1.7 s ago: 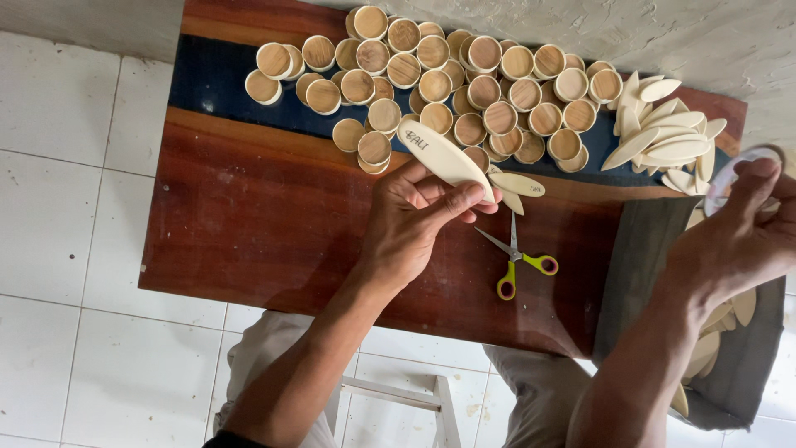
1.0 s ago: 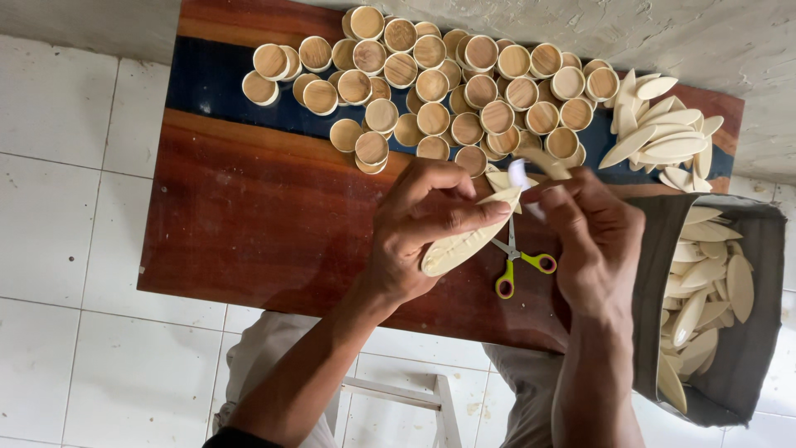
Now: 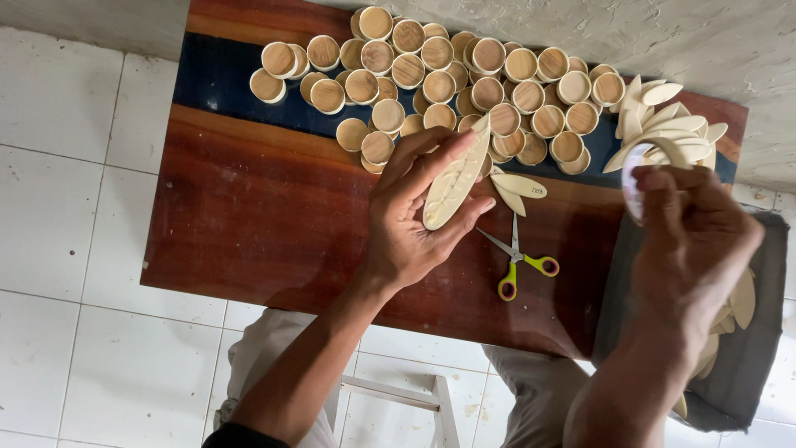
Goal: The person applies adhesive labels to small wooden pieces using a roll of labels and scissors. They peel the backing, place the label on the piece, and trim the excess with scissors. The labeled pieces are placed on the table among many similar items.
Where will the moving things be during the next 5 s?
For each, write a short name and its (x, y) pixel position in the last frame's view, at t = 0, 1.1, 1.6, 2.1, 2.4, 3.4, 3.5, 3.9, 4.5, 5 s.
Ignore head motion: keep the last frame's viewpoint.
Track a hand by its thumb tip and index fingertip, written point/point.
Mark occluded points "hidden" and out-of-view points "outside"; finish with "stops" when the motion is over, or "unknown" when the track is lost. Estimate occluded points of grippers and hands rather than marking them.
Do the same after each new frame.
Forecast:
roll of adhesive tape: (655, 179) (551, 183) (569, 179) (573, 175) (576, 176) (599, 196) (610, 197) (510, 221) (429, 164) (433, 168)
wooden surfboard piece marked BALI: (456, 174) (501, 203) (529, 191) (509, 178) (512, 173) (539, 187) (538, 177) stops
left hand: (490, 195)/(471, 137) (492, 203)/(495, 171) (476, 180)/(484, 170) (468, 176)/(472, 165) (467, 175)/(474, 158) (460, 176)/(443, 157) (457, 176)/(443, 157) (503, 235)/(512, 188) (453, 181)/(456, 179) (438, 181)/(445, 161)
right hand: (651, 181)/(635, 181) (553, 195)/(549, 213) (564, 200)/(566, 205) (555, 189)/(558, 187) (551, 190)/(559, 177) (577, 187)/(578, 188) (588, 186)/(584, 181) (515, 220)/(522, 203) (718, 235)/(731, 221) (721, 228)/(732, 223)

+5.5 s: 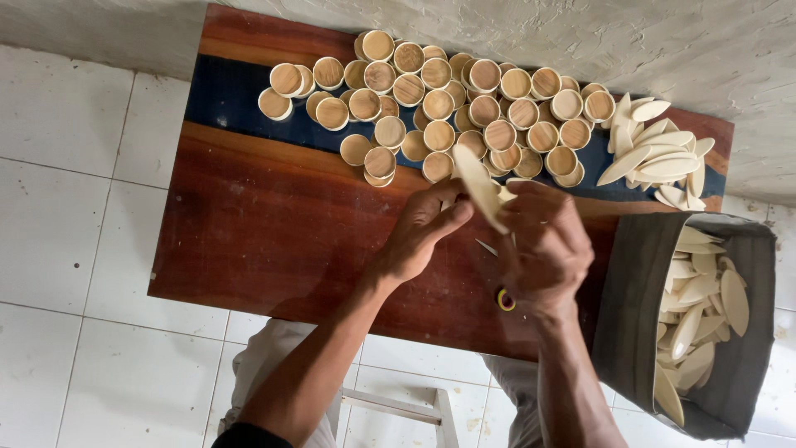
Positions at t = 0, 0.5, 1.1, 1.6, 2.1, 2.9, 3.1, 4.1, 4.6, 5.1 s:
roll of adhesive tape: (455, 199) (478, 209) (501, 201) (506, 175) (509, 176) (500, 192) (497, 196) (501, 215) (501, 205) (506, 200)
wooden surfboard piece marked BALI: (480, 188) (451, 199) (426, 153) (454, 204) (462, 217) (466, 223) (467, 219) (455, 179) (458, 189) (461, 197)
left hand: (475, 204)/(499, 196) (450, 209)/(456, 230) (439, 173)/(457, 173) (491, 202)/(491, 161) (484, 196)/(491, 178) (465, 201)/(477, 198) (464, 206)/(475, 197) (458, 181)/(470, 176) (464, 189)/(473, 181) (473, 208)/(471, 184)
right hand: (501, 202)/(510, 208) (521, 197)/(514, 165) (534, 211)/(523, 194) (492, 208)/(498, 190) (488, 211)/(493, 200) (482, 230)/(480, 213) (480, 230)/(478, 214) (499, 204)/(494, 199) (516, 191)/(515, 189) (502, 203)/(513, 191)

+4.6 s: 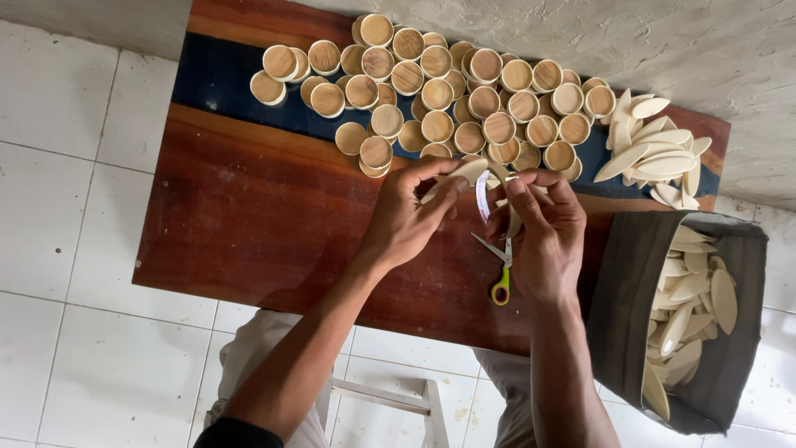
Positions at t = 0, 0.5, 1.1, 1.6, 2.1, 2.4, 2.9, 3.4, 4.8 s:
roll of adhesive tape: (499, 198) (504, 193) (499, 197) (502, 196) (494, 204) (492, 208) (497, 217) (506, 211) (516, 192)
wooden surfboard piece marked BALI: (455, 180) (458, 189) (448, 160) (471, 169) (474, 182) (478, 181) (481, 196) (481, 201) (474, 182)
left hand: (461, 180)/(471, 172) (471, 200)/(469, 176) (459, 168)/(456, 156) (467, 181)/(456, 164) (476, 188)/(484, 174) (482, 184)/(486, 173) (484, 185)/(492, 171) (484, 187)/(493, 174) (479, 206)/(487, 190)
right hand: (514, 184)/(514, 182) (500, 195)/(512, 183) (514, 185)/(513, 179) (518, 183)/(516, 180) (511, 188)/(506, 190) (507, 189)/(502, 191) (495, 190)/(491, 191) (499, 188)/(499, 189) (514, 180)/(516, 175)

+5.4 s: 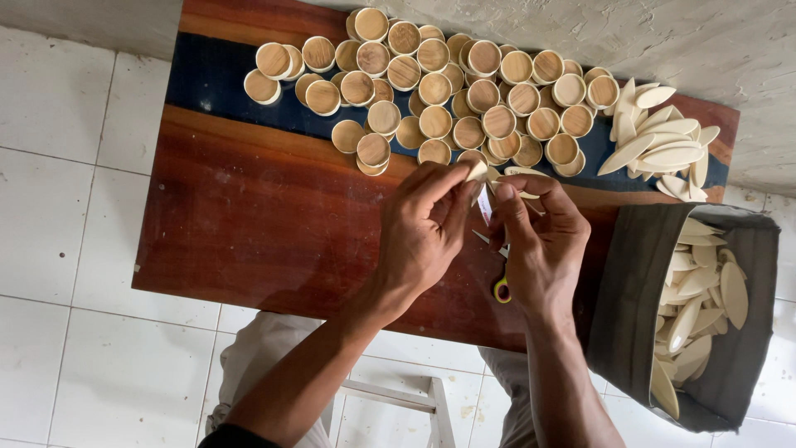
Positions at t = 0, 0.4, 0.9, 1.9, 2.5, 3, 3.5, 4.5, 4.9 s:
roll of adhesive tape: (498, 214) (494, 210) (523, 194) (498, 186) (498, 191) (486, 216) (489, 220) (524, 196) (528, 198)
wooden surfboard piece marked BALI: (473, 172) (468, 180) (463, 165) (441, 205) (456, 198) (469, 191) (420, 191) (471, 181) (455, 172)
left hand: (473, 178)/(481, 172) (470, 179)/(473, 176) (451, 165)/(464, 143) (432, 176)/(439, 172) (468, 184)/(469, 190) (466, 182)/(470, 182) (424, 177)/(430, 157) (450, 172)/(451, 157) (443, 171)/(448, 145)
right hand: (500, 187)/(498, 184) (493, 189)/(489, 187) (510, 185)/(507, 171) (483, 203)/(503, 183) (476, 197)/(497, 183) (481, 203)/(475, 198) (483, 198)/(482, 208) (496, 192)/(523, 173) (510, 180)/(518, 181)

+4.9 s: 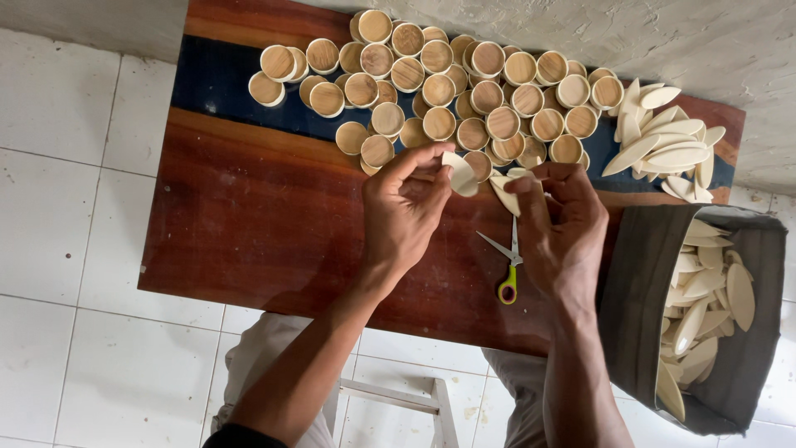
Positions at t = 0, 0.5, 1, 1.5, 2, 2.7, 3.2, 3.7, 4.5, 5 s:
roll of adhesive tape: (532, 199) (504, 212) (501, 216) (495, 230) (497, 226) (501, 225) (500, 224) (498, 226) stops
wooden surfboard piece marked BALI: (459, 173) (479, 176) (486, 183) (482, 183) (488, 185) (486, 192) (486, 191) (485, 191) (481, 185) (485, 182)
left hand: (448, 172)/(453, 146) (466, 177)/(474, 159) (477, 179)/(486, 164) (470, 177)/(479, 159) (479, 186)/(493, 171) (480, 190)/(501, 177) (479, 190)/(501, 177) (480, 190)/(500, 180) (474, 184)/(488, 172) (477, 184)/(487, 170)
right hand: (514, 181)/(523, 182) (488, 190)/(491, 207) (494, 189)/(497, 208) (491, 199)/(490, 210) (484, 197)/(482, 205) (478, 196)/(485, 212) (479, 196)/(485, 211) (474, 190)/(478, 210) (492, 191)/(495, 207) (492, 190)/(496, 203)

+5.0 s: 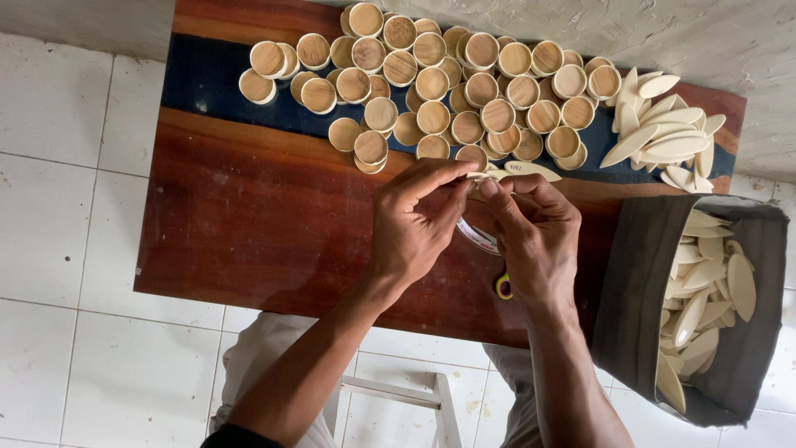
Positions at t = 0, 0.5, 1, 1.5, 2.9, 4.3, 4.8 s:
right hand: (486, 184)/(491, 197) (477, 180)/(484, 194) (473, 183)/(481, 197) (483, 183)/(490, 196) (486, 186)/(484, 200) (483, 187)/(482, 202) (472, 194)/(471, 204)

